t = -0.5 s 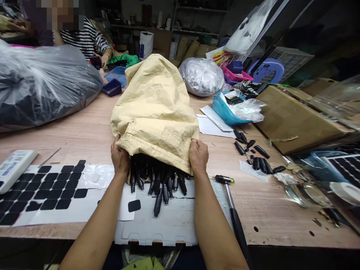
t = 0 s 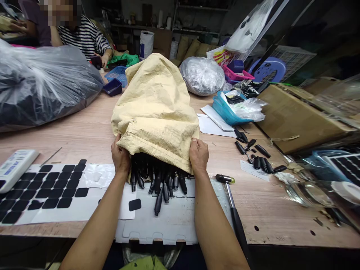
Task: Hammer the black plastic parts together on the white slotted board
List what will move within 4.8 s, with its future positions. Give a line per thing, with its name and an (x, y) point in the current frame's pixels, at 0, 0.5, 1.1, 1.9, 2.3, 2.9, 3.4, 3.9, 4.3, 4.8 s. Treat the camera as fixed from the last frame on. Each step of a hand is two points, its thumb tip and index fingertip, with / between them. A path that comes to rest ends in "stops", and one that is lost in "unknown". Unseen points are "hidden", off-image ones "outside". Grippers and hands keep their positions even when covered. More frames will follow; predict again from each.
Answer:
yellow woven sack: (155, 114) (155, 118) (154, 122) stops
small mallet with black handle: (235, 214) (235, 214) (241, 227) outside (182, 262) (166, 261) (212, 244) (209, 245) (211, 249) (209, 248)
black plastic part: (159, 202) (159, 202) (154, 202) (160, 207) (159, 208) (158, 209) (159, 209) outside hidden hidden
right hand: (195, 139)/(191, 139) (206, 147)/(203, 143) (236, 229)/(235, 222) outside/(190, 236) (178, 256)/(177, 223) (166, 257)/(164, 225) (209, 243)/(206, 217) (208, 241)/(204, 215) (210, 245)/(204, 218) (209, 244)/(203, 218)

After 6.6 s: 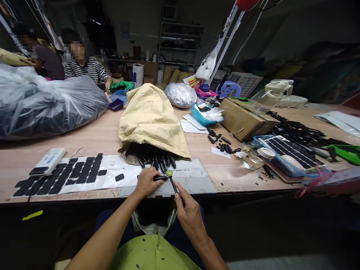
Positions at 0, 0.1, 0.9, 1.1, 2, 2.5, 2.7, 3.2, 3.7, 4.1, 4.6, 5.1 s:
small mallet with black handle: (176, 191) (174, 192) (194, 189) (194, 189) (191, 184) (191, 184) (191, 184) (193, 189) (193, 188) (193, 189) (195, 193) (178, 192)
black plastic part: (160, 178) (160, 178) (160, 179) (161, 177) (164, 182) (164, 184) (164, 186) hidden hidden hidden hidden hidden
black plastic part: hidden hidden hidden hidden hidden hidden hidden hidden (137, 161) (134, 168) (162, 178) (162, 179)
left hand: (161, 180)/(161, 177) (162, 181)/(161, 177) (162, 180)/(161, 178) (162, 179)/(162, 177) (163, 183)/(166, 180) (164, 183)/(166, 182) (163, 188)/(165, 188) (157, 222)/(158, 214) (143, 162)/(140, 167) (134, 174)/(133, 174) (160, 182)/(161, 178) (161, 182)/(161, 178)
right hand: (176, 195)/(173, 182) (175, 195)/(172, 183) (194, 192)/(191, 181) (194, 193)/(191, 181) (168, 182)/(165, 181) (167, 183)/(165, 185) (170, 186)/(168, 183) (194, 191)/(193, 187) (193, 191)/(193, 188) (193, 190)/(193, 185) (194, 195)/(192, 190) (177, 194)/(174, 180)

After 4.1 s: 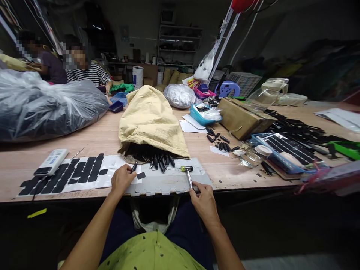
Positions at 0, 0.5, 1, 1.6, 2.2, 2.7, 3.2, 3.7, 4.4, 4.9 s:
small mallet with black handle: (191, 187) (193, 190) (176, 189) (168, 192) (194, 188) (193, 189) (193, 189) (193, 190) (193, 190) (182, 190)
black plastic part: (134, 167) (162, 177) (161, 177) (161, 178) (162, 177) (165, 181) hidden hidden hidden hidden
black plastic part: hidden hidden hidden hidden hidden (152, 163) (152, 163) (153, 162) (161, 176) (161, 179)
left hand: (134, 173)/(133, 173) (159, 180)/(160, 176) (160, 181)/(161, 176) (160, 180)/(161, 177) (160, 179)/(160, 176) (162, 180)/(162, 180) (160, 214)/(162, 208) (156, 164)/(154, 165) (158, 180)/(157, 178) (160, 181)/(159, 178)
right hand: (192, 188)/(191, 183) (192, 192)/(191, 187) (176, 191)/(172, 178) (169, 193)/(164, 180) (196, 191)/(192, 182) (194, 191)/(191, 181) stops

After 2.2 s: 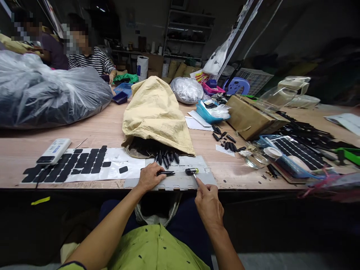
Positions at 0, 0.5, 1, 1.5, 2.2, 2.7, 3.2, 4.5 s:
small mallet with black handle: (199, 186) (197, 187) (198, 187) (197, 188) (198, 188) (187, 187) (175, 187) (195, 186)
black plastic part: hidden (156, 159) (156, 159) (158, 158) (165, 172) (165, 175) (165, 174) (165, 201)
left hand: (164, 175)/(164, 172) (166, 176)/(166, 176) (162, 209)/(165, 203) (161, 159)/(158, 161) (162, 176)/(161, 173) (164, 177)/(163, 173) (164, 177)/(163, 173) (162, 206)/(164, 199)

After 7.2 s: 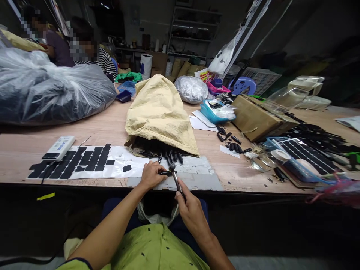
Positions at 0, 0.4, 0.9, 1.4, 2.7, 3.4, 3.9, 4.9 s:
small mallet with black handle: (179, 187) (201, 190) (199, 188) (198, 188) (190, 189) (177, 190) (202, 190) (200, 188)
black plastic part: hidden hidden hidden (141, 153) (166, 172) (166, 173) (167, 173) hidden
left hand: (166, 176)/(166, 173) (166, 176)/(165, 173) (166, 208)/(170, 199) (144, 155)/(144, 151) (166, 175)/(166, 171) (166, 175)/(167, 172) (166, 176)/(166, 172) (176, 165)/(168, 165)
right hand: (179, 192)/(177, 178) (200, 193)/(200, 182) (198, 192)/(198, 180) (198, 192)/(198, 180) (190, 196)/(190, 181) (177, 197)/(176, 182) (201, 193)/(201, 182) (200, 195)/(200, 183)

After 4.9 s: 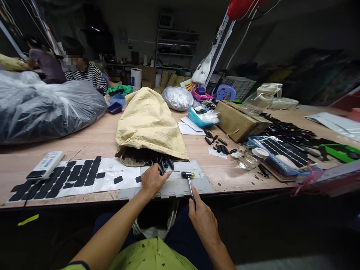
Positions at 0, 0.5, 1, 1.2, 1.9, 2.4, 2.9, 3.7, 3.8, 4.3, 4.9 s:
small mallet with black handle: (192, 193) (192, 192) (178, 192) (172, 192) (172, 196) (199, 188) stops
black plastic part: (160, 170) (156, 181) (161, 179) (160, 179) (160, 179) hidden hidden hidden hidden hidden hidden
black plastic part: hidden hidden hidden hidden (150, 166) (150, 166) (150, 166) (150, 166) (151, 166) (150, 176) (155, 180)
left hand: (167, 172)/(160, 172) (152, 184)/(152, 182) (159, 181)/(159, 178) (160, 182)/(159, 179) (159, 182)/(159, 179) (156, 225)/(159, 218) (157, 219)/(157, 216) (157, 179)/(155, 175) (155, 169)/(151, 166) (149, 177)/(149, 176) (156, 183)/(155, 180)
right hand: (192, 200)/(192, 188) (192, 200)/(192, 187) (178, 201)/(179, 187) (171, 202)/(172, 187) (172, 202)/(173, 189) (201, 195)/(200, 185) (199, 196)/(199, 185) (198, 196)/(198, 184) (198, 196)/(198, 184) (198, 196)/(198, 184) (195, 201)/(197, 193)

